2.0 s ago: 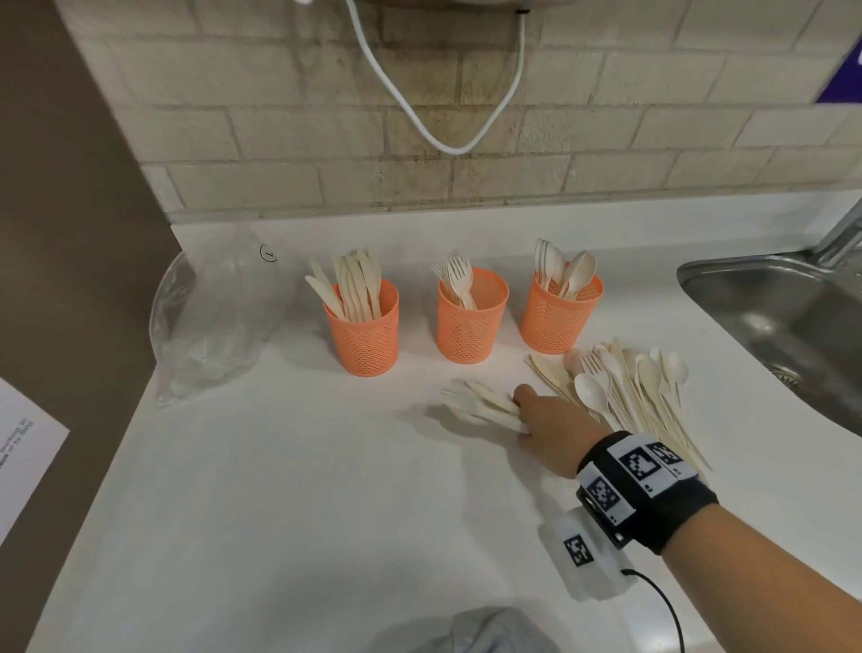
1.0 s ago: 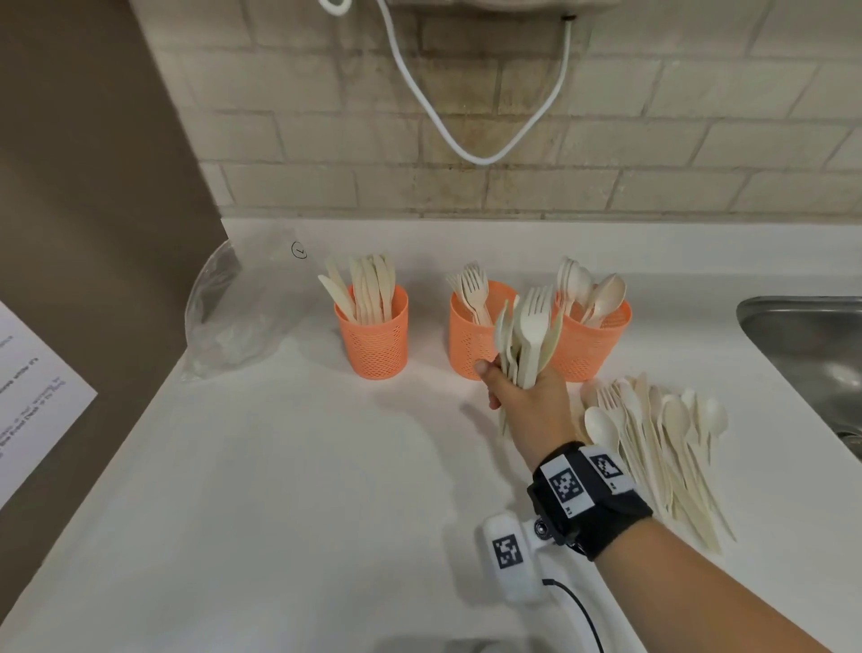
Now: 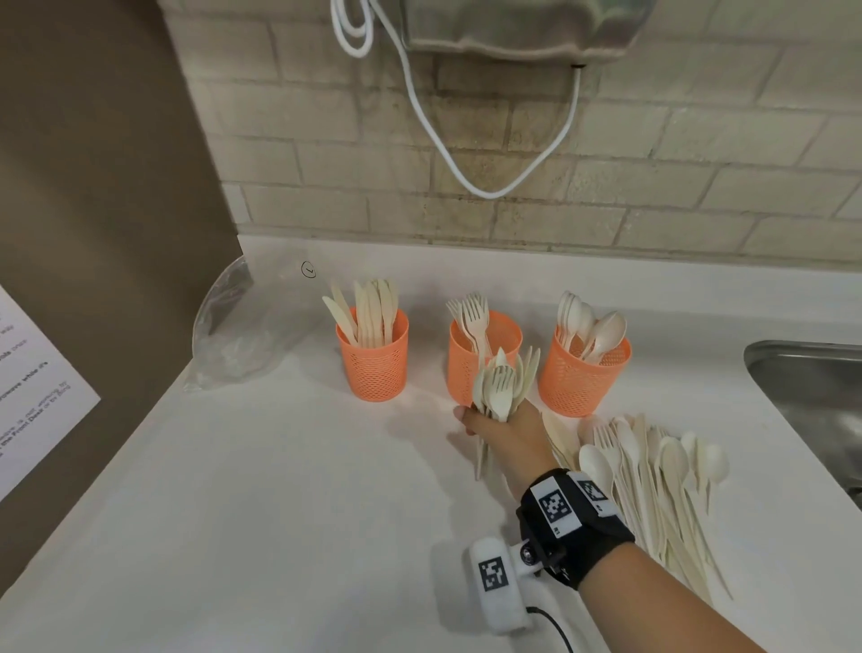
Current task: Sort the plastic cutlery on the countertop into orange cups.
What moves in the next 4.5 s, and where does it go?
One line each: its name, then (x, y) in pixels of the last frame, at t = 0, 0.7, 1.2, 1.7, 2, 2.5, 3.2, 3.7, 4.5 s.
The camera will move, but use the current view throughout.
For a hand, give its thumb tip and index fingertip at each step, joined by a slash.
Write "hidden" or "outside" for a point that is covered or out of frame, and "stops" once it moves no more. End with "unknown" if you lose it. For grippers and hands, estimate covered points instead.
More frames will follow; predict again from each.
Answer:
bundle of mixed plastic cutlery: hidden (517, 410) (483, 391) (461, 390) (456, 395) (452, 396) (440, 392) (426, 383) (451, 381)
bunch of cream plastic knives: hidden hidden hidden (506, 368) (503, 367) (497, 370) (505, 386) (515, 367) (483, 339)

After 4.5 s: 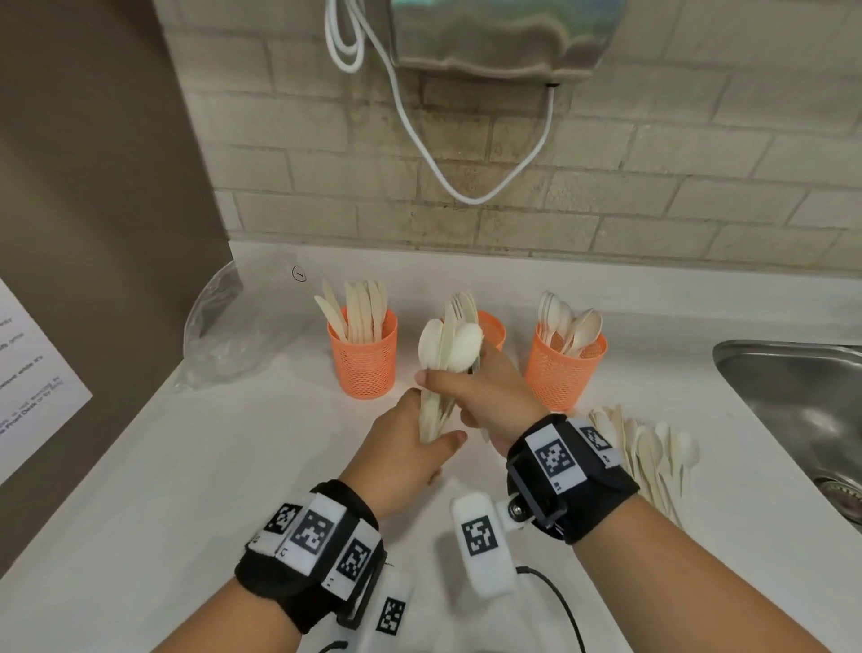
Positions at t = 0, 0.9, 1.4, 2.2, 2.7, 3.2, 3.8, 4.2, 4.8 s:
bundle of mixed plastic cutlery: (439, 370) (409, 373) (403, 370) (424, 361) (421, 379) (415, 379) (338, 363) (283, 353) (304, 355)
bunch of cream plastic knives: (469, 330) (469, 348) (484, 345) (465, 344) (463, 345) (454, 342) (442, 330) (375, 254) (336, 298)
left hand: (461, 428)/(448, 404) (419, 389)/(432, 392) (420, 390)/(434, 388) (436, 397)/(449, 399) (431, 395)/(448, 382) (435, 405)/(448, 393) (346, 385)/(356, 395) (288, 374)/(299, 385) (307, 381)/(320, 383)
right hand: (419, 372)/(433, 352) (438, 366)/(442, 380) (465, 377)/(456, 376) (416, 366)/(425, 384) (428, 365)/(407, 380) (415, 373)/(423, 397) (419, 338)/(417, 363) (345, 268)/(362, 298) (315, 357)/(333, 372)

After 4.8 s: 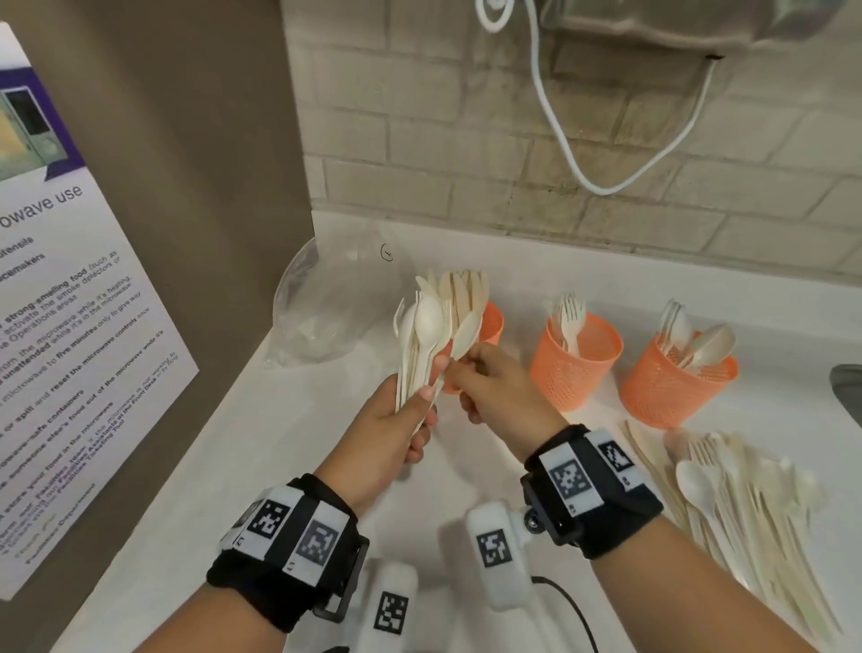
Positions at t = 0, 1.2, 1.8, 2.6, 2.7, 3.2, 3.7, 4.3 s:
bundle of mixed plastic cutlery: (423, 353) (542, 400) (541, 402) (512, 389) (512, 387) (517, 396) (497, 390) (500, 395)
bunch of white plastic forks: hidden hidden (598, 385) (606, 378) (614, 384) (581, 382) (579, 380) (586, 377)
left hand: (430, 384)/(438, 385) (555, 427)/(571, 420) (555, 425)/(571, 408) (532, 416)/(534, 423) (531, 408)/(538, 418) (527, 419)/(543, 409) (516, 414)/(535, 408) (518, 405)/(527, 402)
right hand: (436, 356)/(449, 373) (563, 388)/(547, 388) (577, 378)/(569, 378) (586, 367)/(575, 399) (576, 370)/(579, 409) (534, 395)/(546, 419) (553, 385)/(544, 401) (562, 388)/(558, 401)

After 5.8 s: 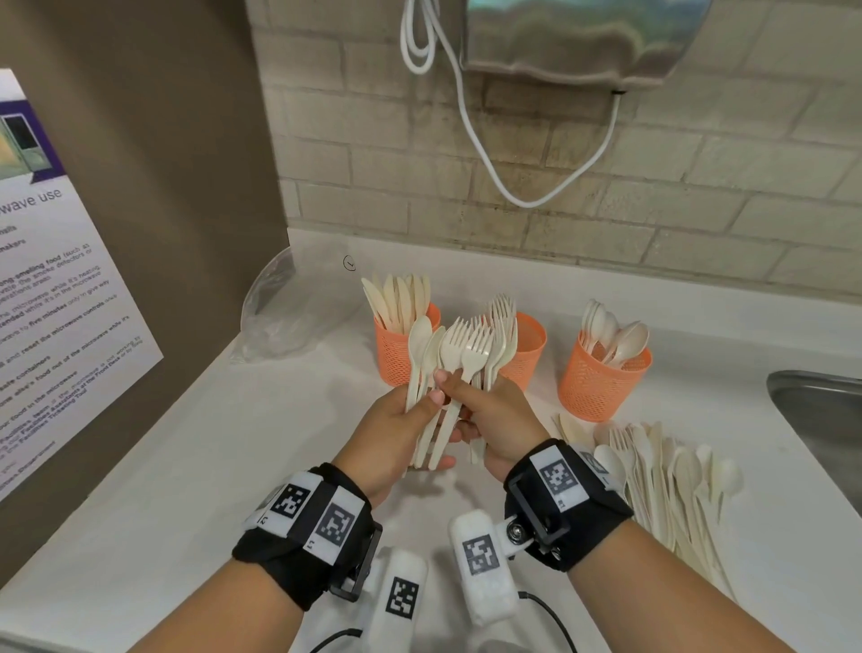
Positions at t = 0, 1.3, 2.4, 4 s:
bundle of mixed plastic cutlery: (424, 380) (441, 364) (444, 356) hidden
bunch of white plastic forks: (482, 366) (577, 292) (503, 320) (503, 320)
right hand: (435, 371)/(429, 369) (552, 282)/(535, 296) (456, 349)/(461, 340) unknown

